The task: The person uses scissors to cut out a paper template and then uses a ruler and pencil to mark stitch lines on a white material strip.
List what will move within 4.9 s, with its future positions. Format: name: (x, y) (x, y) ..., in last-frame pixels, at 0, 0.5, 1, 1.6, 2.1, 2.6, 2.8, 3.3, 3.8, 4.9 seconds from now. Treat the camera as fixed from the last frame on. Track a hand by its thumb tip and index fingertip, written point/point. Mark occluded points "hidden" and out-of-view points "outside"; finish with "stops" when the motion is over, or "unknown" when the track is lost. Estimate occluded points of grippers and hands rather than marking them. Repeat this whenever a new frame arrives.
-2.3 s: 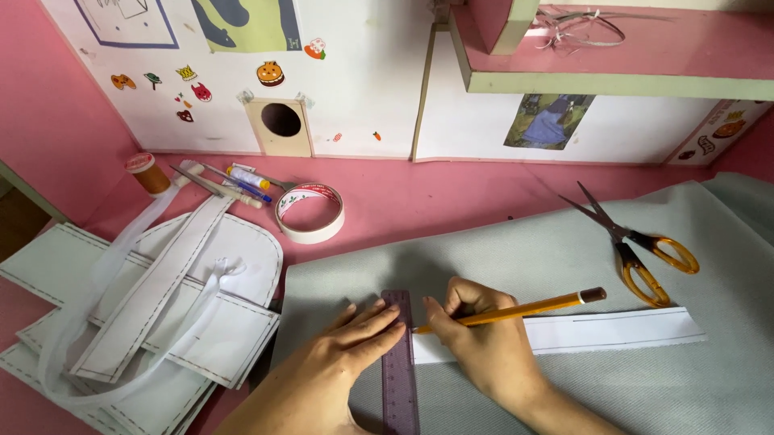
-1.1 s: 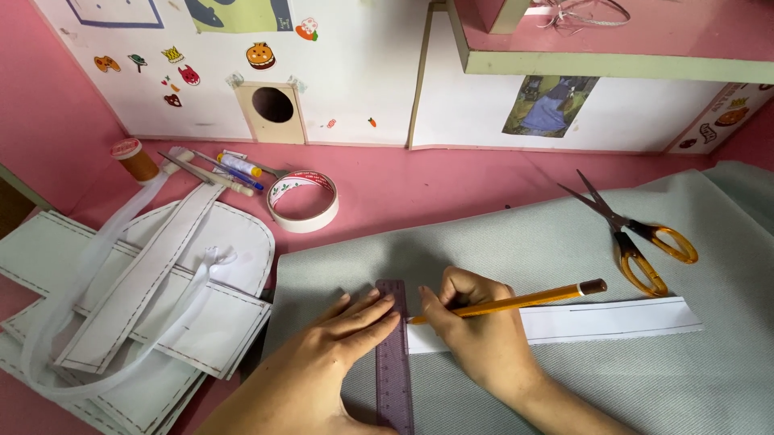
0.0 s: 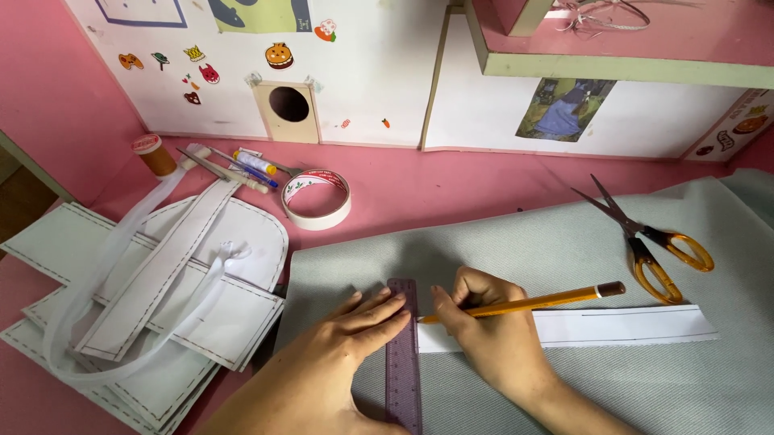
purple transparent ruler: (403, 367) (403, 367) (403, 366) (403, 366) (403, 367) (403, 366) (404, 366) (403, 366) (404, 367) (375, 382)
yellow pencil: (522, 304) (528, 303) (520, 304) (522, 303) (522, 306) (521, 306) (523, 306) (522, 304) (517, 308) (538, 359)
white material strip with pencil lines: (566, 327) (566, 327) (566, 327) (566, 327) (566, 327) (566, 327) (566, 327) (566, 327) (566, 327) (607, 364)
left hand: (406, 434)/(410, 311) outside/(411, 311) (406, 434)/(411, 310) outside/(412, 310) outside/(412, 310) outside/(413, 310) outside/(413, 310) outside/(413, 310) outside/(414, 308) (395, 397)/(370, 317)
right hand: (435, 290)/(467, 318) (436, 287)/(465, 318) (434, 291)/(468, 318) (434, 291)/(468, 317) (434, 292)/(470, 318) (433, 292)/(470, 317) (434, 292)/(471, 317) (435, 291)/(472, 316) (431, 309)/(473, 333) (502, 371)/(539, 345)

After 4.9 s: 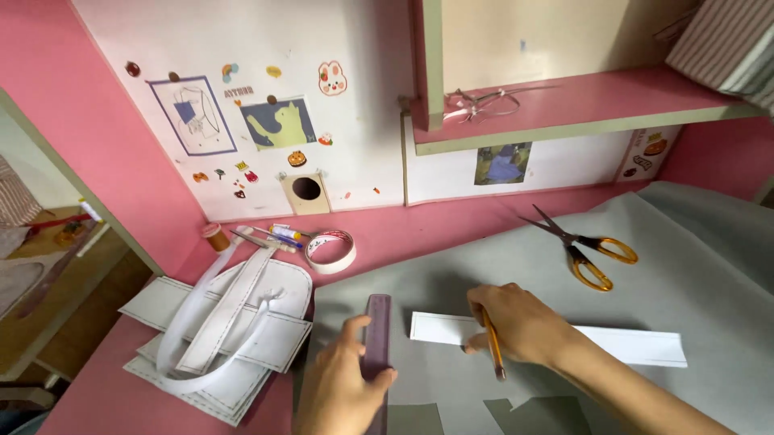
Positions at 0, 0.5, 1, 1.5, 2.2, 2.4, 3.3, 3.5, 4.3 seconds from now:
purple transparent ruler: (376, 366) (378, 380) (492, 366) (486, 355) stops
yellow pencil: (492, 338) (642, 257) (678, 318) (565, 310) (573, 311) (562, 304) (554, 306) stops
white material strip with pencil lines: (548, 338) (542, 286) (605, 301) (586, 307) stops
left hand: (391, 375)/(369, 322) (357, 317)/(361, 299) (496, 354)/(478, 305) (506, 397)/(478, 326) stops
right hand: (469, 352)/(490, 327) (595, 238)/(617, 242) (654, 268)/(677, 252) (515, 268)/(486, 291) (478, 311)/(510, 322) (480, 312)/(512, 326) (479, 318)/(513, 327) (478, 318)/(513, 327) (484, 324)/(518, 332)

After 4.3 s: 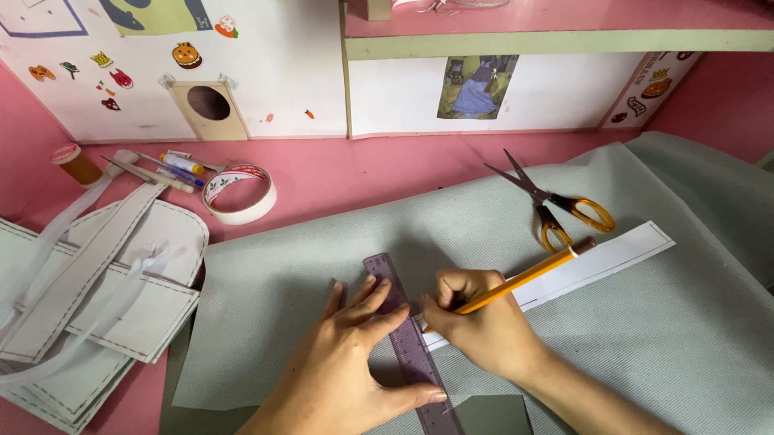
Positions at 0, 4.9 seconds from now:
purple transparent ruler: (412, 347) (297, 162)
yellow pencil: (509, 286) (312, 166)
right hand: (423, 301)/(462, 317) (324, 184)/(342, 159)

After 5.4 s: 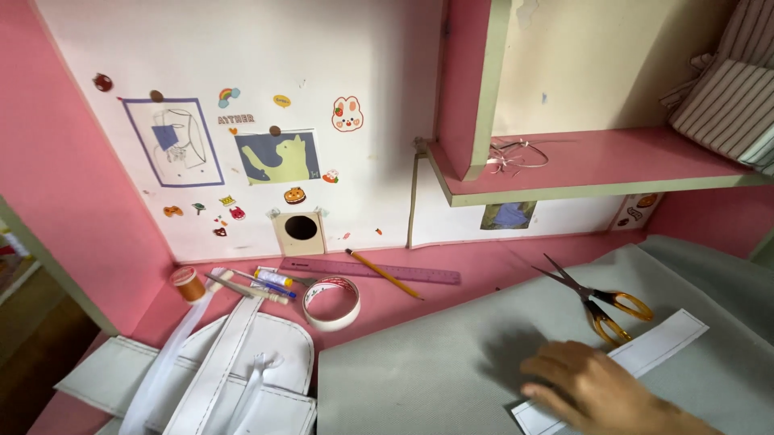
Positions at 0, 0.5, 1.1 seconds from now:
white material strip with pencil lines: (614, 369) (602, 382) hidden
right hand: (527, 393)/(521, 372) (496, 329)/(498, 354) (463, 372)/(469, 337)

